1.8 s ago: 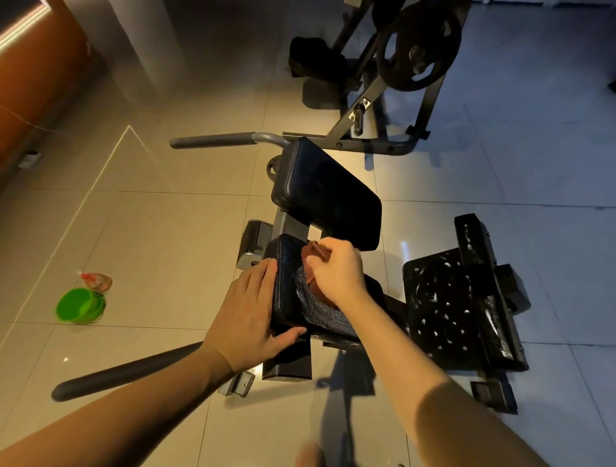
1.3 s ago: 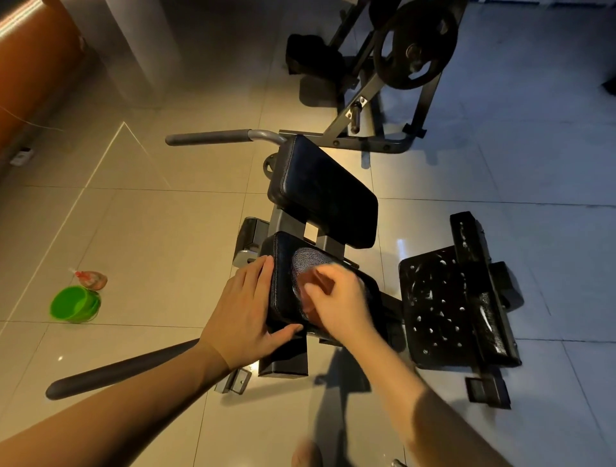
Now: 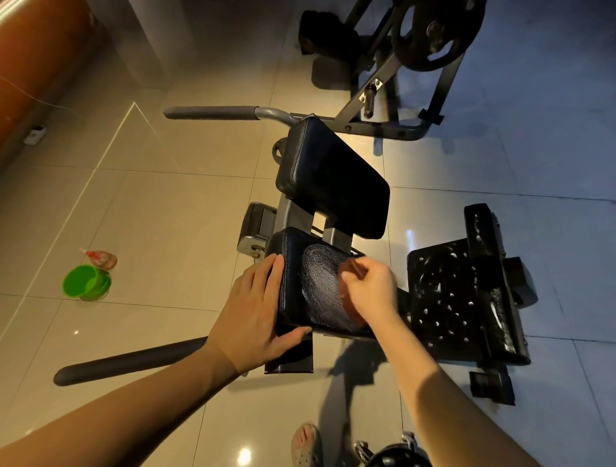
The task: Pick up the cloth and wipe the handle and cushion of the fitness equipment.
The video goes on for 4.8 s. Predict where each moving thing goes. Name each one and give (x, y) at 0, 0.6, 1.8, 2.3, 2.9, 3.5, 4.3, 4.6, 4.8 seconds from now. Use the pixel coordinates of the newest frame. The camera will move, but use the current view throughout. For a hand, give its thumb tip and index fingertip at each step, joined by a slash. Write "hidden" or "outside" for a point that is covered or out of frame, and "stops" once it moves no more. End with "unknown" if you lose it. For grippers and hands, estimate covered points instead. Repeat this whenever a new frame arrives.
small reddish-brown cloth: (347, 287) (319, 285) (368, 314) (371, 310) (382, 297) (381, 292) (317, 298) (362, 265) (302, 280)
right hand: (346, 273)/(345, 265) (321, 280)/(319, 272) (369, 300)/(368, 293) (371, 295)/(369, 289) (380, 285)/(379, 282) (380, 275)/(378, 276) (321, 300)/(316, 295) (360, 259)/(359, 259) (304, 279)/(299, 271)

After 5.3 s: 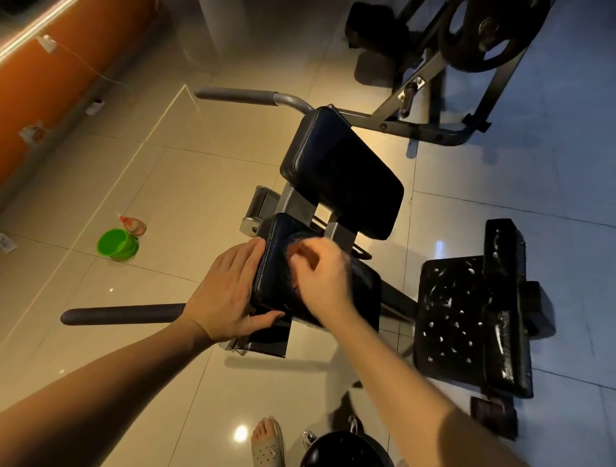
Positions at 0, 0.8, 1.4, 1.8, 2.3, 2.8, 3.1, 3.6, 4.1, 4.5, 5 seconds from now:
small reddish-brown cloth: (295, 260) (366, 312) (349, 263) (360, 297) (363, 305) (358, 296) (293, 272) (296, 276) (304, 279) (303, 257) (289, 258)
right hand: (299, 256)/(298, 249) (368, 296)/(367, 293) (348, 260)/(348, 260) (359, 280)/(359, 277) (362, 286)/(362, 283) (357, 279)/(358, 276) (296, 270)/(293, 265) (299, 274)/(295, 272) (307, 276)/(304, 272) (306, 254)/(304, 248) (295, 255)/(293, 248)

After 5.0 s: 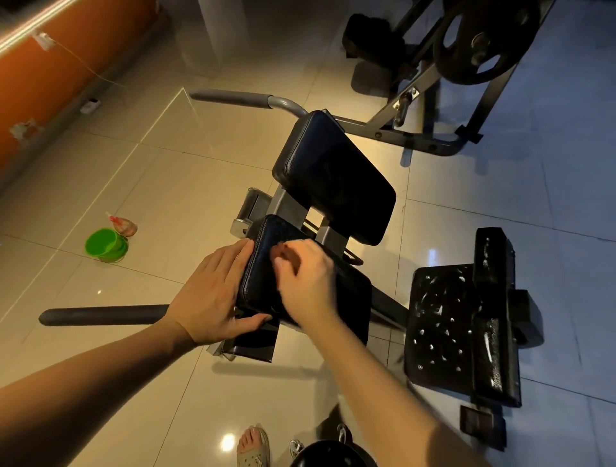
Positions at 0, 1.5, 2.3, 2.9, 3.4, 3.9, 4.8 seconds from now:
small reddish-brown cloth: (278, 260) (288, 279) (327, 258) (312, 248) (318, 256) (305, 272) (284, 289)
right hand: (284, 257)/(282, 250) (295, 274)/(293, 268) (327, 256)/(326, 252) (311, 247)/(311, 240) (320, 256)/(319, 249) (309, 271)/(309, 261) (291, 289)/(286, 283)

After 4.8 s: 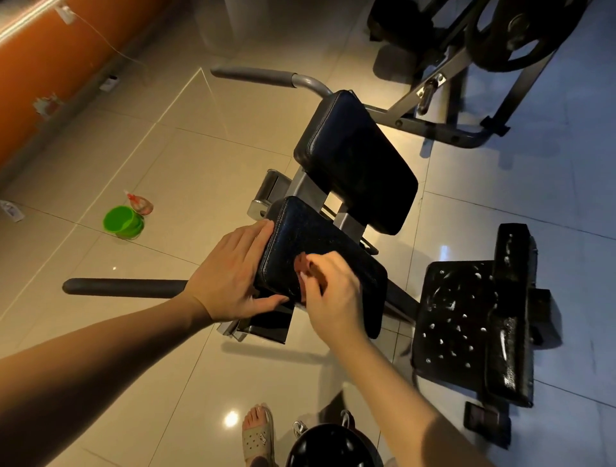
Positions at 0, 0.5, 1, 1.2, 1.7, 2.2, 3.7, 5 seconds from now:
small reddish-brown cloth: (302, 272) (292, 243) (308, 243) (338, 291) (353, 296) (359, 306) (377, 305) (314, 288)
right hand: (310, 272)/(305, 266) (299, 242)/(297, 234) (314, 241)/(312, 233) (343, 280)/(340, 272) (359, 278)/(359, 272) (363, 287)/(363, 279) (383, 289)/(383, 286) (318, 285)/(315, 279)

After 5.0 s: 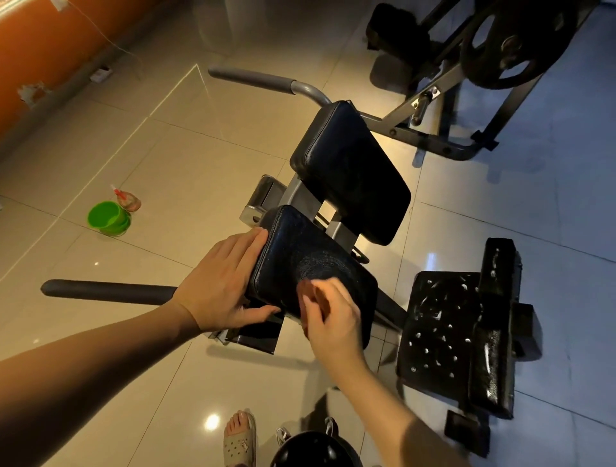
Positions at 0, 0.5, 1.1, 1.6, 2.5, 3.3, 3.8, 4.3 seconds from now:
small reddish-brown cloth: (306, 299) (320, 293) (355, 310) (360, 312) (341, 312) (311, 295) (326, 305) (328, 293)
right hand: (310, 296)/(307, 289) (325, 290)/(323, 284) (355, 289)/(354, 286) (362, 289)/(360, 288) (349, 293)/(347, 288) (314, 297)/(311, 289) (332, 290)/(329, 285) (331, 273)/(329, 271)

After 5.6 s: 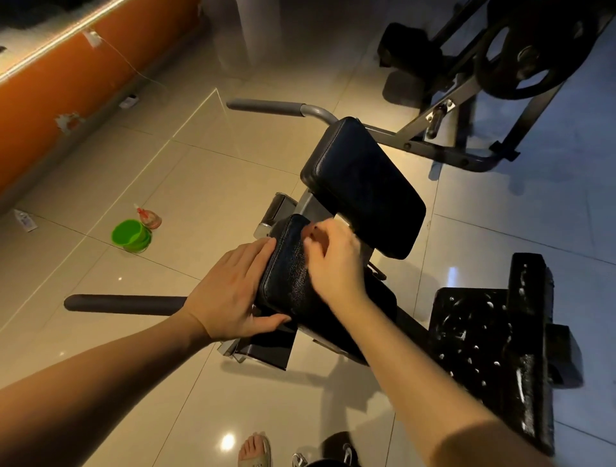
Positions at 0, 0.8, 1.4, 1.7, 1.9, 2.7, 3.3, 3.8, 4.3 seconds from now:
small reddish-brown cloth: (310, 239) (326, 267) (375, 312) (369, 328) (345, 297) (331, 289) (351, 328) (358, 341) (362, 287)
left hand: (290, 314)/(275, 239) (289, 313)/(275, 239) (289, 313)/(276, 240) (289, 313)/(276, 239) (289, 311)/(275, 236) (287, 310)/(276, 235) (290, 313)/(273, 239) (293, 327)/(270, 252) (293, 326)/(269, 253)
right hand: (310, 236)/(310, 232) (330, 266)/(327, 263) (379, 292)/(377, 288) (373, 313)/(369, 311) (347, 297)/(344, 295) (331, 285)/(330, 283) (350, 316)/(350, 315) (360, 322)/(358, 320) (360, 285)/(359, 281)

